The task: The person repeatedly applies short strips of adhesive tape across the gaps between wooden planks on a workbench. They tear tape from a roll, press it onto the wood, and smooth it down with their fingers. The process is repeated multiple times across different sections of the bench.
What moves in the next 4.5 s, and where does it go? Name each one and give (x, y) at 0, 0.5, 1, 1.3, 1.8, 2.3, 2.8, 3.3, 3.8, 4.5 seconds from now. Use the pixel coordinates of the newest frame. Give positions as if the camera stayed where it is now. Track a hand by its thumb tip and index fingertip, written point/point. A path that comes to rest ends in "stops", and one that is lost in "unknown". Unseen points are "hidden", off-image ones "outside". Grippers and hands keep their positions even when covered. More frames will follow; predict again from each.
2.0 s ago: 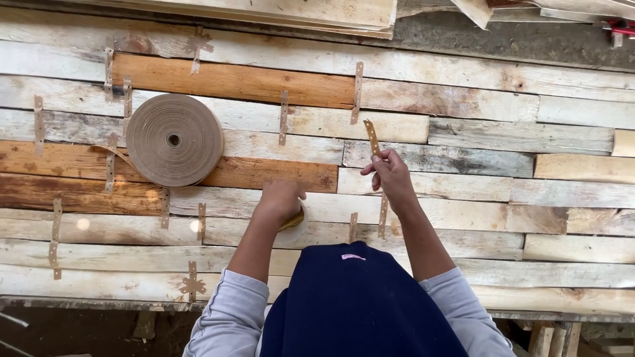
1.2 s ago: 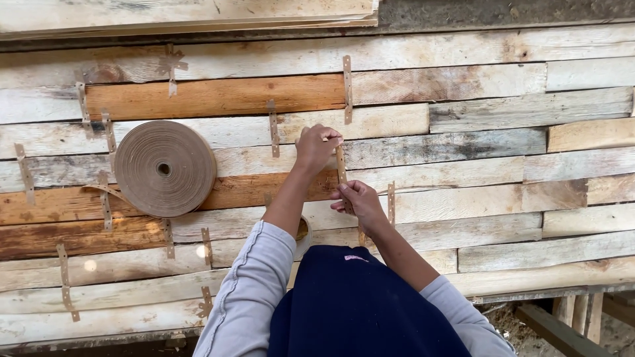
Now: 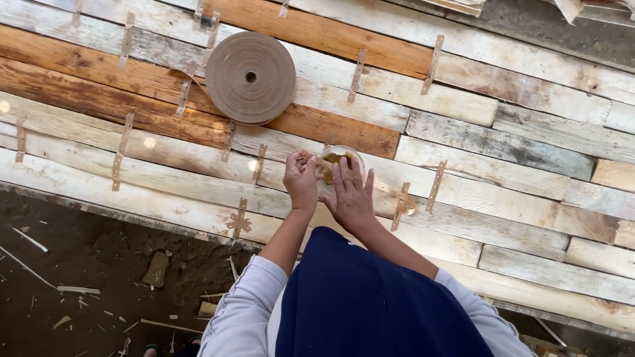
perforated brown tape strip: (322, 168) (324, 142) (379, 159) (465, 146) (448, 132) (418, 137) (415, 130) (405, 137) stops
left hand: (314, 157)/(304, 152) (309, 102)/(313, 103) (387, 125)/(396, 108) (484, 144)/(517, 110) (471, 85)/(478, 74) (424, 101)/(426, 103) (422, 93)/(419, 93) (413, 105)/(411, 101) (407, 95)/(410, 88) (414, 116)/(422, 102)
right hand: (321, 196)/(334, 165) (320, 195)/(335, 166) (365, 177)/(374, 159) (425, 172)/(433, 175) (430, 159)/(418, 156) (414, 151)/(406, 157) (417, 142)/(403, 146) (406, 145)/(395, 150) (402, 147)/(392, 152) (401, 146)/(391, 154)

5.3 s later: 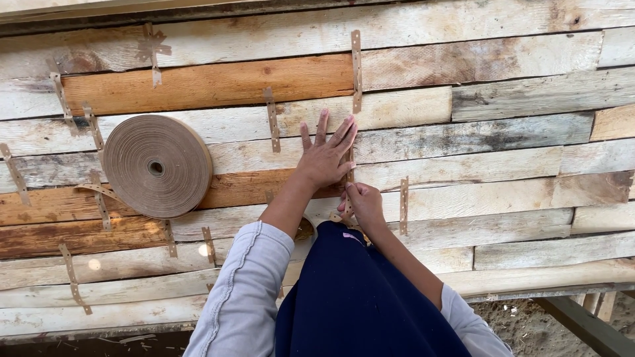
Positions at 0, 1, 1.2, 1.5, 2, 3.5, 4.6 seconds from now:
perforated brown tape strip: (350, 181) (363, 228) (399, 175) (409, 174) (425, 160) (394, 210) (343, 203)
left hand: (355, 165)/(357, 127) (355, 175)/(358, 126) (354, 179)/(356, 125) (351, 175)/(346, 119) (358, 179)/(347, 118) (406, 236)/(410, 203) (339, 163)/(341, 158)
right hand: (346, 186)/(340, 198) (350, 186)/(345, 197) (389, 150)/(399, 147) (347, 153)/(380, 129) (343, 125)/(382, 103) (389, 206)/(382, 204) (344, 222)/(342, 224)

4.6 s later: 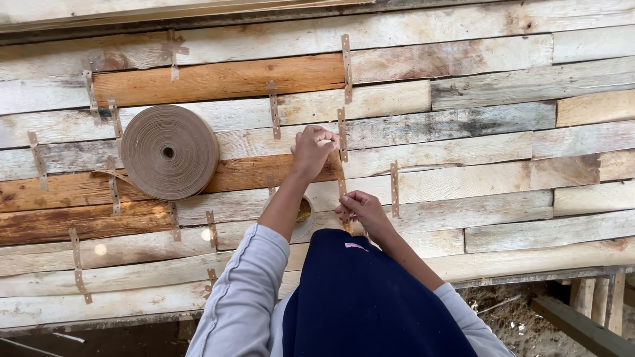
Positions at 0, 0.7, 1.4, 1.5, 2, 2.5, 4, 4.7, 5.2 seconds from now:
perforated brown tape strip: (340, 180) (342, 182) (342, 182) (342, 182) (344, 189) (343, 197) (396, 131) (399, 136) (356, 189)
left hand: (336, 144)/(338, 140) (341, 144)/(340, 141) (330, 135)/(333, 130) (332, 151)/(338, 140) (344, 170)/(341, 147) (351, 184)/(342, 149) (351, 191)/(334, 144) (350, 197)/(335, 144) (293, 198)/(298, 167)
right hand: (342, 197)/(340, 201) (342, 195)/(340, 199) (340, 191)/(338, 199) (340, 191)/(339, 200) (339, 193)/(339, 203) (338, 194)/(339, 205) (335, 146)/(361, 128) (339, 165)/(364, 141) (341, 198)/(340, 183)

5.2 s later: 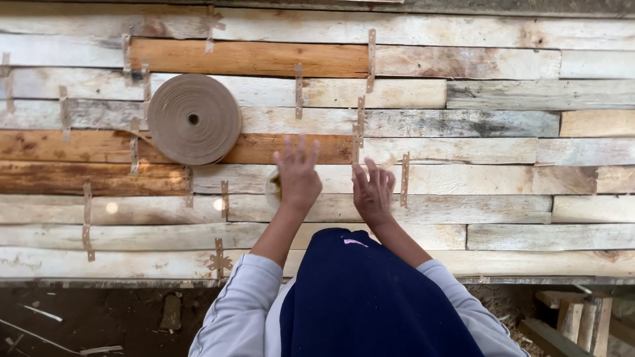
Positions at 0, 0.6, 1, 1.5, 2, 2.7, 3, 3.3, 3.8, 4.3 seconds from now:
clear plastic cup with yellow sponge: (279, 187) (368, 174) (430, 179) stops
perforated brown tape strip: (369, 171) (369, 206) (432, 222) (480, 214) (487, 209) (475, 121) (467, 118) (463, 112) (456, 95) (446, 94)
left hand: (308, 172)/(317, 142) (345, 178)/(346, 162) (417, 182)/(417, 164) (496, 185)/(486, 180) (514, 183)/(508, 184) (473, 102)/(466, 96) (462, 101)/(446, 94) (455, 93)/(450, 86) (454, 69)/(453, 68) (444, 69)/(444, 66)
right hand: (353, 179)/(354, 163) (363, 204)/(366, 190) (440, 211)/(450, 186) (487, 206)/(484, 169) (496, 186)/(487, 167) (479, 135)/(474, 144) (474, 133)/(472, 143) (471, 134)/(467, 142) (461, 108)/(451, 117) (448, 104)/(440, 112)

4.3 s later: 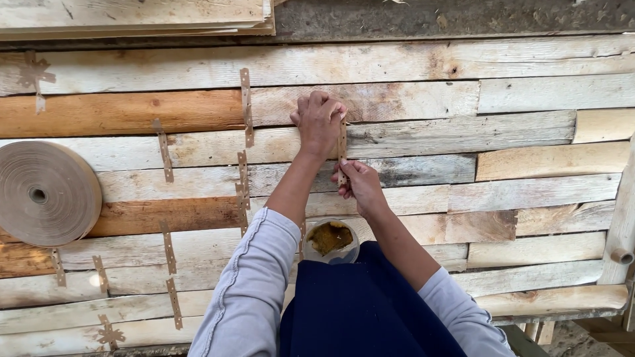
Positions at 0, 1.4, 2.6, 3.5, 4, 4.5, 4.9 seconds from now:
perforated brown tape strip: (343, 147) (343, 155) (369, 160) hidden hidden (369, 145) (352, 218)
left hand: (342, 115)/(339, 113) (348, 141)/(346, 119) (348, 169)/(347, 119) (350, 172)/(339, 109) (351, 173)/(338, 110) (353, 181)/(346, 120) (352, 219)/(339, 188)
right hand: (344, 161)/(337, 167) (342, 172)/(339, 180) (351, 152)/(363, 148) (341, 106)/(369, 107) (336, 129)/(370, 117) (338, 176)/(362, 150) (357, 238)/(350, 208)

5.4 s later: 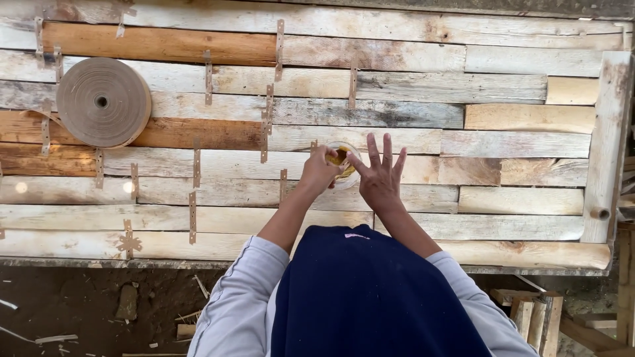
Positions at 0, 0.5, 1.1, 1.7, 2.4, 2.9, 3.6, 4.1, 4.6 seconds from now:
perforated brown tape strip: (337, 155) hidden hidden hidden (351, 197) (349, 221) (461, 236) (508, 241) (504, 244)
left hand: (344, 168)/(336, 157) (337, 158)/(328, 159) (333, 164)/(333, 161) (333, 170)/(331, 165) (348, 210)/(351, 189) (346, 228)/(351, 203) (427, 244)/(432, 224) (478, 252)/(498, 240) (477, 251)/(492, 246)
right hand: (367, 170)/(348, 157) (348, 183)/(336, 158) (335, 185)/(335, 161) (337, 184)/(332, 166) (349, 204)/(351, 192) (351, 223)/(350, 215) (463, 238)/(469, 234) (512, 246)/(518, 246) (508, 246)/(513, 246)

